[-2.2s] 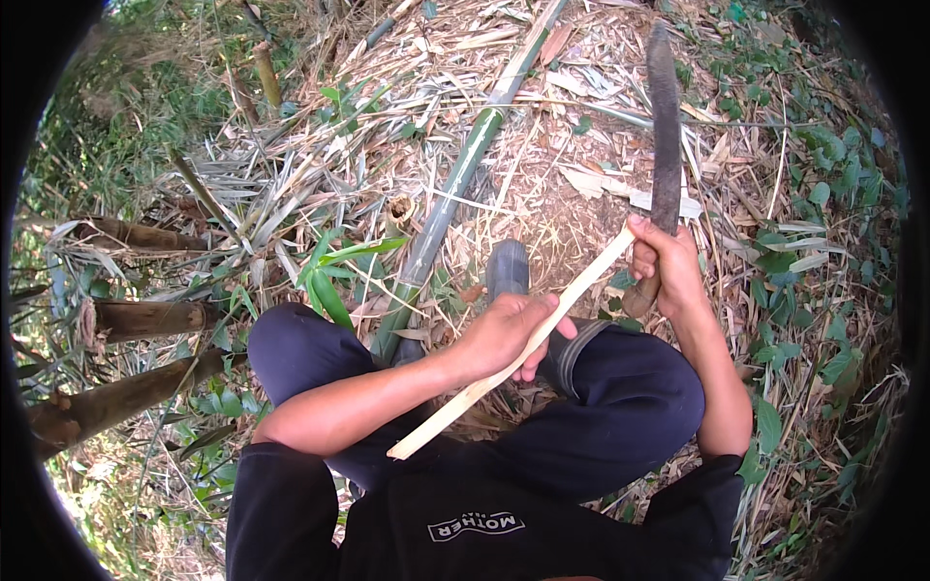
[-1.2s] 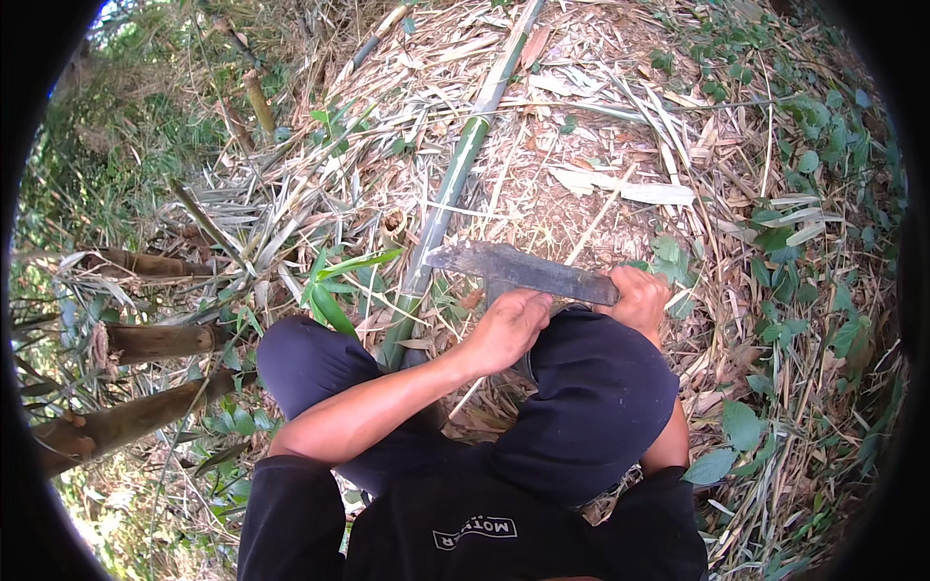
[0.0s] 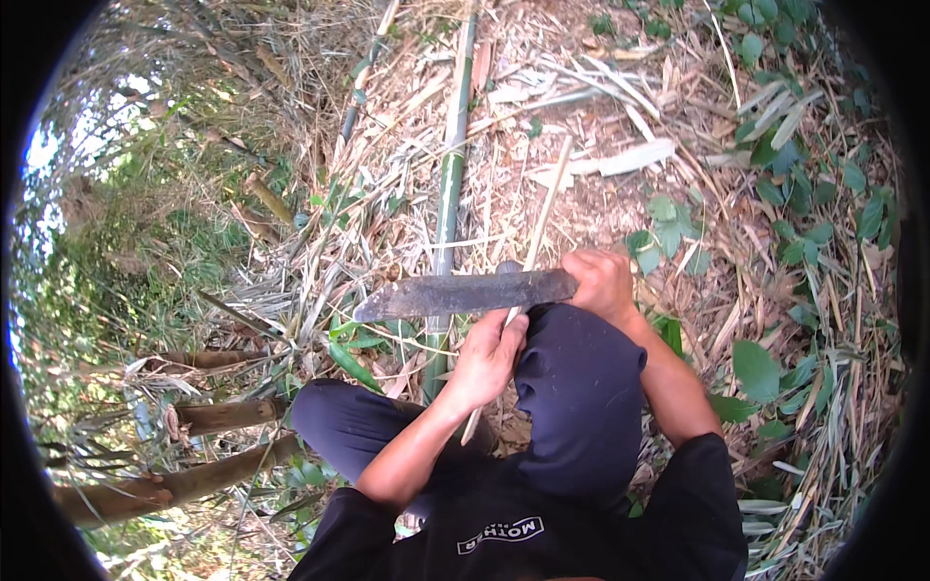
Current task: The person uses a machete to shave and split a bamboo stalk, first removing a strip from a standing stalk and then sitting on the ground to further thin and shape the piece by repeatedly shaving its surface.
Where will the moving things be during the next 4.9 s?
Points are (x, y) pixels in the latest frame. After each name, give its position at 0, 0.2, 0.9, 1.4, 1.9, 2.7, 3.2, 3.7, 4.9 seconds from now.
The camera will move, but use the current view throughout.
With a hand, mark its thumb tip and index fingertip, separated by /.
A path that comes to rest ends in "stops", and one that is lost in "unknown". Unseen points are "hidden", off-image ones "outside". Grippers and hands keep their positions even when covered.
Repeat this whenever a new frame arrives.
machete with dark blade and wooden handle: (488, 292) (526, 234) (560, 193) (486, 306) (486, 292) (490, 274) (488, 295) (493, 301) (496, 300)
thin pale bamboo strip: (520, 290) (516, 392) (490, 305) (518, 304) (520, 279) (507, 299) (508, 312) (513, 292) (520, 303)
left hand: (520, 323)/(528, 304) (505, 421)/(510, 380) (489, 324)/(492, 289) (515, 333)/(514, 313) (520, 314)/(522, 290) (505, 320)/(515, 293) (517, 331)/(517, 338) (514, 309)/(516, 309) (520, 313)/(522, 318)
right hand: (548, 285)/(574, 277) (567, 281)/(588, 282) (574, 263)/(585, 271) (549, 286)/(573, 277) (552, 286)/(573, 282) stops

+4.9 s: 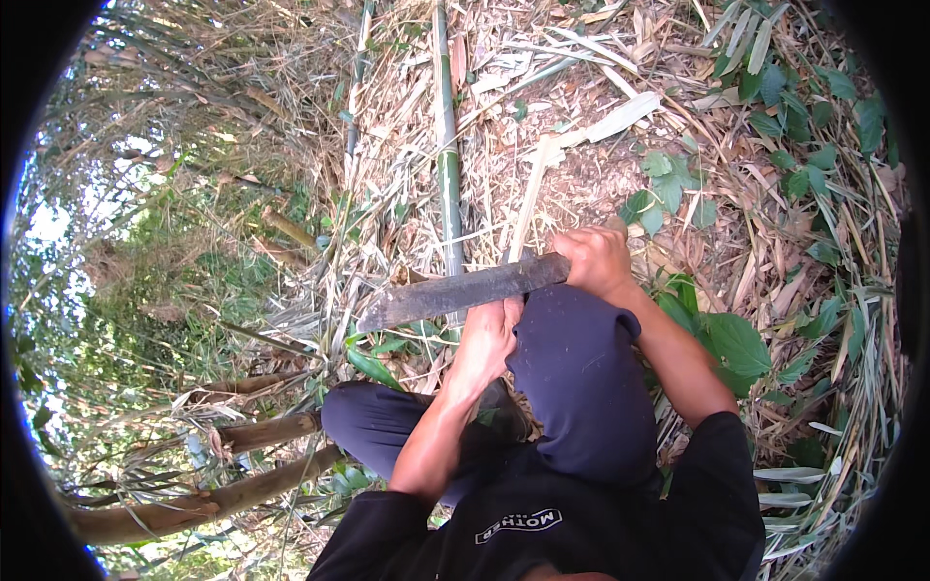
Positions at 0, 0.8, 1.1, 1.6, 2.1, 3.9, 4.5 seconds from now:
machete with dark blade and wooden handle: (488, 285) (497, 247) (483, 283) (528, 219) (486, 278) (524, 227) (684, 212)
thin pale bamboo strip: (510, 283) (483, 332) (502, 290) (490, 418) (493, 301) (487, 419) (403, 336)
left hand: (511, 294)/(515, 298) (495, 344)/(503, 360) (513, 293)/(517, 307) (491, 422)/(498, 427) (504, 303)/(508, 297) (481, 424)/(487, 394) (373, 296)/(402, 331)
right hand: (546, 265)/(567, 255) (553, 263)/(584, 251) (551, 262)/(564, 253) (565, 263)/(588, 258) (548, 266)/(565, 255) (561, 256)/(582, 251) (667, 282)/(667, 293)

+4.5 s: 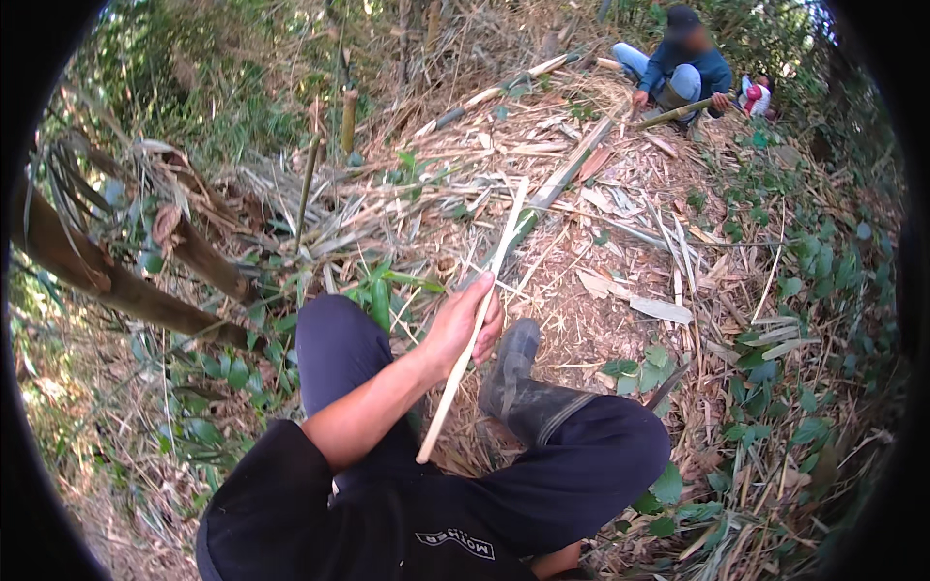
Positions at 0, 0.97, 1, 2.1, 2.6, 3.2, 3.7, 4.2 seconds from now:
machete with dark blade and wooden handle: (654, 398) (638, 367) (641, 365) (736, 437) (696, 402) (572, 349) (546, 352) (543, 351)
thin pale bamboo strip: (478, 322) (513, 356) (514, 356) (495, 368) (498, 376) (531, 367) (528, 388) (517, 386)
left hand: (483, 273)/(483, 319) (524, 334)/(541, 322) (521, 335)/(538, 323) (504, 333)/(532, 339) (505, 352)/(527, 350) (545, 336)/(554, 351) (537, 382)/(535, 391) (522, 384)/(521, 386)
right hand: (607, 430)/(600, 437) (644, 399)/(645, 409) (643, 399)/(644, 408) (703, 449)/(702, 450) (695, 440)/(696, 445) (619, 387)/(623, 388) (583, 384)/(608, 390) (584, 379)/(608, 389)

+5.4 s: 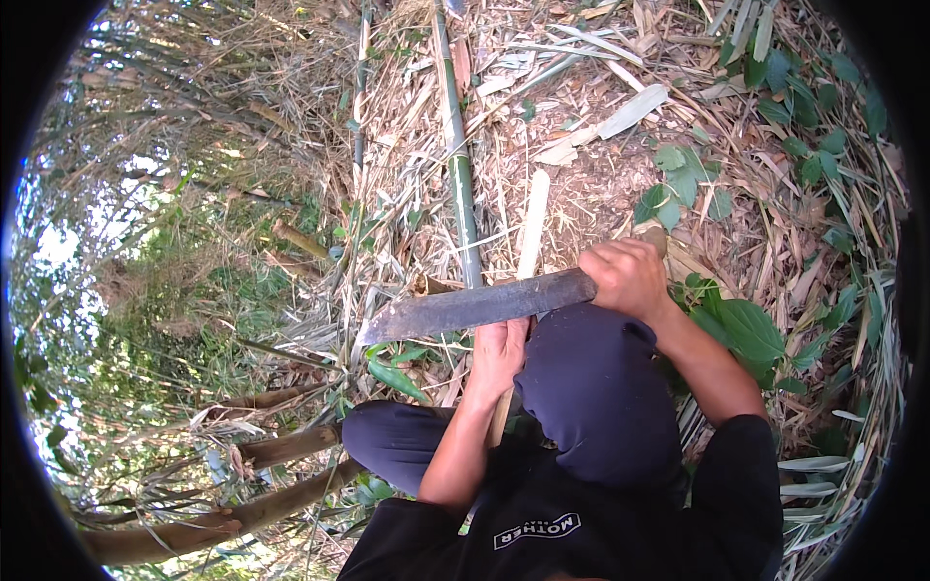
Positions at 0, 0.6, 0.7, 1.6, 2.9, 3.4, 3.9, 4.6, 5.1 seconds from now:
machete with dark blade and wooden handle: (509, 301) (507, 298) (506, 297) (503, 311) (503, 317) (525, 263) (513, 281) (514, 282) (512, 302)
thin pale bamboo strip: (519, 306) (509, 311) (512, 296) (509, 312) (500, 321) (491, 344) (507, 311) (523, 281) (528, 274)
left hand: (516, 305)/(524, 305) (513, 302)/(519, 298) (512, 291)/(522, 284) (509, 316)/(519, 322) (503, 322)/(499, 304) (492, 336)/(515, 321) (508, 301)/(517, 313) (520, 302)/(529, 323) (526, 311)/(528, 313)
right hand: (585, 281)/(598, 274) (573, 289)/(600, 276) (580, 286)/(598, 275) (574, 290)/(596, 279) (568, 288)/(595, 276) (578, 280)/(611, 274) (561, 298)/(598, 276) (575, 292)/(605, 277) (570, 294)/(604, 272)

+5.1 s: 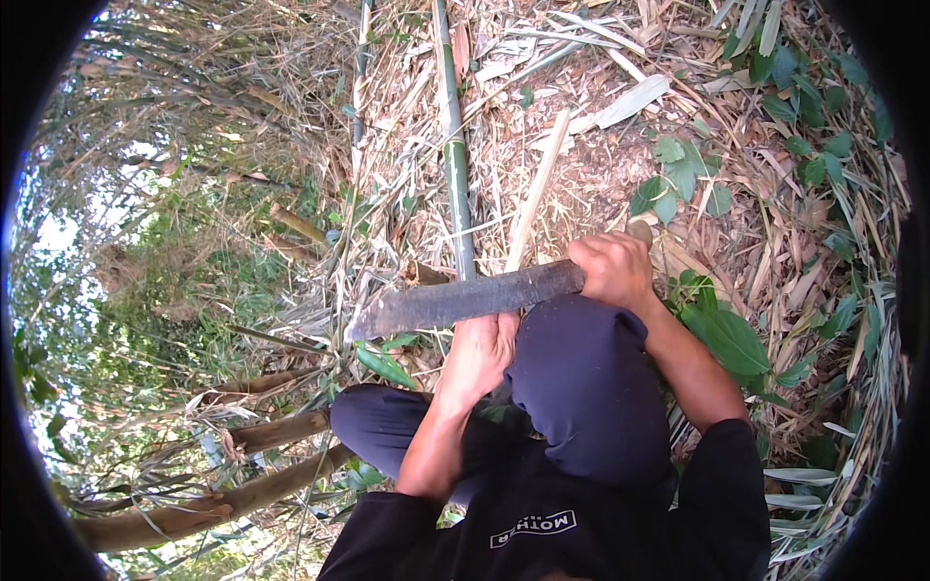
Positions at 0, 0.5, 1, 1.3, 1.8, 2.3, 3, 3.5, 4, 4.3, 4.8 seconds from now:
machete with dark blade and wooden handle: (494, 293) (503, 272) (502, 270) (504, 264) (504, 245) (494, 274) (498, 283) (492, 290) (478, 315) (493, 289) (486, 289)
thin pale bamboo strip: (511, 266) (505, 308) (511, 345) (496, 298) (488, 292) (516, 290) (518, 323) (507, 339) (499, 283) (506, 384) (500, 386)
left hand: (508, 303)/(511, 305) (504, 337)/(517, 345) (508, 376)/(509, 360) (498, 327)/(504, 338) (496, 298)/(500, 272) (511, 297)/(524, 315) (509, 358)/(513, 318) (500, 374)/(507, 337) (492, 333)/(498, 347) (504, 400)/(506, 361) (496, 408)/(501, 374)
right hand: (554, 287)/(590, 265) (568, 278)/(610, 266) (565, 271)/(596, 258) (564, 267)/(592, 249) (559, 277)/(592, 264) (555, 288)/(589, 267) (555, 288)/(600, 268) (550, 290)/(588, 269) (540, 284)/(568, 267) (555, 278)/(592, 266) (544, 293)/(584, 263)

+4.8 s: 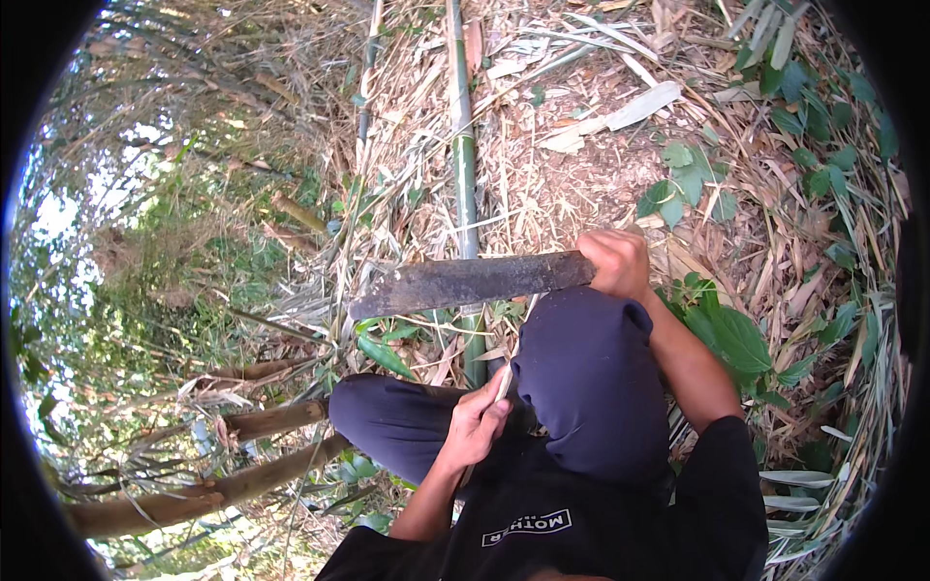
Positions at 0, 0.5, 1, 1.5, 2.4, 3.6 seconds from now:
thin pale bamboo strip: (507, 376) (503, 354) (509, 273) (509, 350) (504, 301) (515, 337)
left hand: (502, 399)/(508, 364) (498, 390)/(499, 349) (503, 306)/(514, 311) (507, 395)/(506, 352) (503, 335)/(513, 324) (511, 373)/(512, 335)

